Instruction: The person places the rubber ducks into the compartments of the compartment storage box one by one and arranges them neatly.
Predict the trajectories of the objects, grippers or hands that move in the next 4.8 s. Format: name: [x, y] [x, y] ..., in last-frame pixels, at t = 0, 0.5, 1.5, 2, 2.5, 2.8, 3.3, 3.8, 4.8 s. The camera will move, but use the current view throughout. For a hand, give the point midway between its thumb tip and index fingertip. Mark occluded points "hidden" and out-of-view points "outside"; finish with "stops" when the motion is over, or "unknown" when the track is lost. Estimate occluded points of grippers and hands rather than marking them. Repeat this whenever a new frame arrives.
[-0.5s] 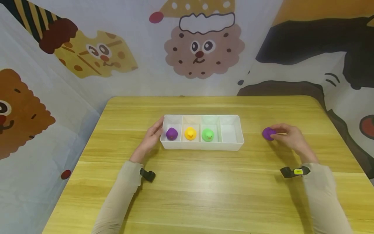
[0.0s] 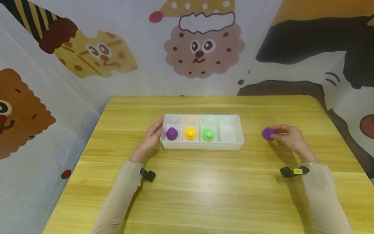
purple rubber duck: [269, 134] [269, 133] [265, 126] [256, 121] [239, 120] [233, 125] [229, 132] [229, 134] [227, 135]
right hand: [273, 132] [273, 131] [268, 124] [261, 120] [242, 119] [235, 123] [231, 130] [227, 134] [227, 135]

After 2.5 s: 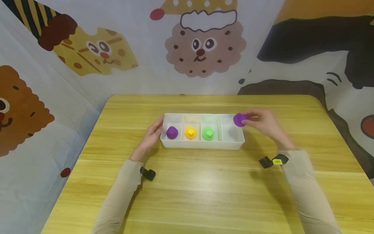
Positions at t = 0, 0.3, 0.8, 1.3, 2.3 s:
purple rubber duck: [240, 120] [234, 124] [230, 131] [230, 134] [228, 134]
right hand: [243, 118] [236, 123] [231, 130] [228, 133] [228, 135]

